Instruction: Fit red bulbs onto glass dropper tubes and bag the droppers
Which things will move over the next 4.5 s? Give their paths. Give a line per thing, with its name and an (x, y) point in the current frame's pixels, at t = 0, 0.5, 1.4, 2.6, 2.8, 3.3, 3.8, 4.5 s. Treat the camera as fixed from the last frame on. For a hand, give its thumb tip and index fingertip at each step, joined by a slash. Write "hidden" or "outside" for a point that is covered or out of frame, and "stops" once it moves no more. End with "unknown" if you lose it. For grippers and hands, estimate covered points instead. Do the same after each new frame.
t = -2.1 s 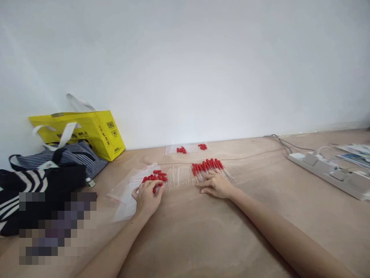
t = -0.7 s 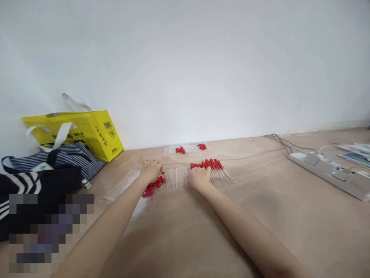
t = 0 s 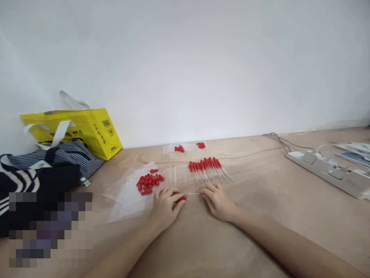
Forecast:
red rubber bulb: (182, 199) (180, 197) (182, 206) (202, 166) hidden hidden hidden hidden
glass dropper tube: (196, 194) (193, 197) (192, 205) (207, 175) hidden hidden hidden hidden
left hand: (183, 200)/(186, 197) (183, 197)/(185, 198) (186, 205)/(188, 207) (178, 196)/(176, 183) (176, 196)/(176, 185) (168, 187)/(169, 187) (163, 177)/(163, 181) (176, 205)/(183, 203)
right hand: (205, 195)/(199, 196) (197, 200)/(195, 203) (196, 204)/(193, 208) (207, 179)/(203, 177) (206, 170)/(204, 169) (199, 172)/(199, 173) (186, 173)/(189, 175) (207, 187)/(204, 189)

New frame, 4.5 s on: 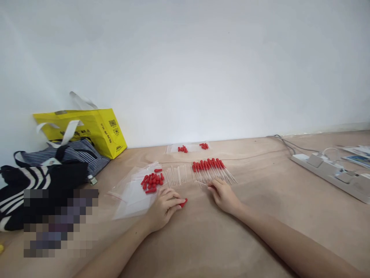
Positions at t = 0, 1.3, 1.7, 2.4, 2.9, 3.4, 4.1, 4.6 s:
red rubber bulb: (183, 203) (183, 198) (185, 204) (187, 206) (183, 205) (189, 177) (190, 167) (190, 167)
glass dropper tube: (203, 184) (196, 201) (196, 204) (195, 205) (194, 203) (197, 183) hidden hidden
red rubber bulb: (158, 171) (158, 171) (158, 171) (158, 171) (158, 171) (158, 171) (158, 171) (165, 177)
left hand: (179, 204)/(187, 203) (184, 200)/(187, 199) (188, 205)/(189, 207) (189, 205)/(192, 209) (186, 206)/(188, 203) (177, 196)/(175, 185) (158, 168)/(157, 169) unknown
right hand: (210, 187)/(207, 189) (201, 206)/(197, 207) (207, 203)/(201, 206) (201, 204)/(196, 207) (199, 204)/(195, 203) (200, 187)/(198, 186) (190, 173)/(191, 174) unknown

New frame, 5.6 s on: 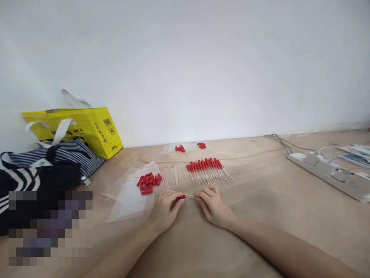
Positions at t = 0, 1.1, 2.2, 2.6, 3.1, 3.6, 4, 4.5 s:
red rubber bulb: (180, 198) (186, 207) (182, 206) (184, 167) stops
glass dropper tube: (192, 196) (193, 206) (190, 206) (189, 174) hidden hidden hidden (191, 178)
glass dropper tube: hidden hidden hidden hidden hidden hidden (183, 180) (200, 197)
left hand: (183, 199)/(185, 199) (186, 206)/(189, 211) (183, 206)/(184, 210) (166, 188)/(164, 176) (153, 182)/(151, 176) (144, 175)/(148, 172) (148, 173)/(151, 174) (178, 200)/(180, 200)
right hand: (201, 200)/(195, 201) (204, 204)/(197, 207) (194, 207)/(195, 207) (190, 176)/(190, 173) (186, 173)/(187, 173) (183, 172)/(185, 173) (185, 175)/(187, 174) (208, 198)/(211, 196)

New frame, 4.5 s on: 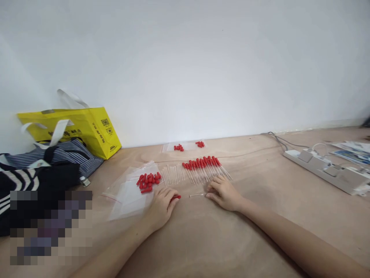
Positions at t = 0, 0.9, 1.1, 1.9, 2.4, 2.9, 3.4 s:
red rubber bulb: (176, 197) (181, 195) (181, 193) (185, 205) (185, 203) (184, 177) (184, 166)
glass dropper tube: (198, 195) (193, 192) (191, 193) (193, 203) (192, 202) (191, 183) (188, 173)
left hand: (177, 199)/(179, 198) (182, 195)/(184, 196) (182, 195)/(186, 195) (186, 205)/(189, 209) (187, 205)/(189, 209) (175, 190)/(174, 179) (155, 179)/(151, 171)
right hand: (206, 196)/(209, 194) (200, 192)/(197, 195) (198, 194)/(194, 197) (200, 202)/(196, 206) (196, 202)/(192, 206) (194, 185)/(191, 185) (189, 172)/(189, 170)

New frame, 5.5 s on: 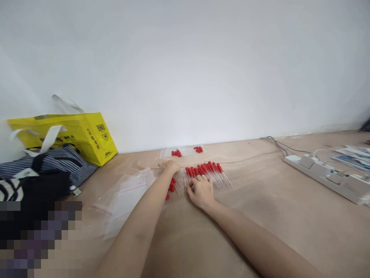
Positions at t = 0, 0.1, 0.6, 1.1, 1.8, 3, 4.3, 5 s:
red rubber bulb: hidden hidden hidden (174, 181) (178, 201) (174, 205) (199, 169) hidden
glass dropper tube: hidden hidden (184, 185) (199, 182) (192, 195) (186, 204) (202, 178) hidden
left hand: (179, 162)/(176, 159) (177, 161)/(174, 159) (179, 176)/(182, 180) (181, 183)/(177, 179) (178, 206)/(181, 195) (178, 204)/(181, 204) (169, 198)/(170, 190) (170, 199)/(172, 196)
right hand: (188, 186)/(191, 188) (189, 186)/(191, 188) (182, 187)/(178, 184) (207, 190)/(202, 186) (200, 198)/(194, 198) (197, 208)/(190, 208) (204, 176)/(203, 175) (190, 179)/(193, 183)

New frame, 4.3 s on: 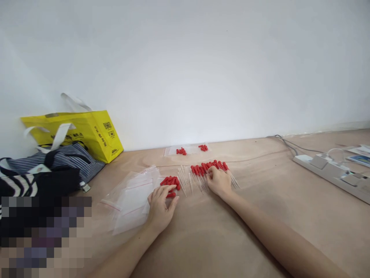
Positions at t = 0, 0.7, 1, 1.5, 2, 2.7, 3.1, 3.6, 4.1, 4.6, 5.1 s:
red rubber bulb: hidden hidden hidden hidden (183, 182) (186, 206) (184, 202) (182, 204) (184, 211) (184, 214) (185, 205)
glass dropper tube: hidden hidden hidden (199, 184) (206, 188) (199, 202) (198, 199) (195, 205) (196, 210) (194, 211) (196, 206)
left hand: (175, 196)/(176, 188) (176, 197)/(178, 193) (170, 191)/(171, 186) (180, 182)/(179, 180) (181, 188)/(182, 184) (187, 208)/(188, 208) (185, 204)/(187, 204) (185, 205)/(187, 204) (188, 211)/(189, 214) (189, 214)/(188, 218) (184, 206)/(184, 196)
right hand: (209, 174)/(208, 173) (196, 177)/(199, 181) (191, 182)/(194, 185) (203, 186)/(206, 189) (214, 193)/(213, 196) (207, 206)/(203, 208) (204, 206)/(201, 209) (202, 211)/(198, 213) (207, 210)/(198, 212) (200, 211)/(196, 216) (201, 203)/(199, 206)

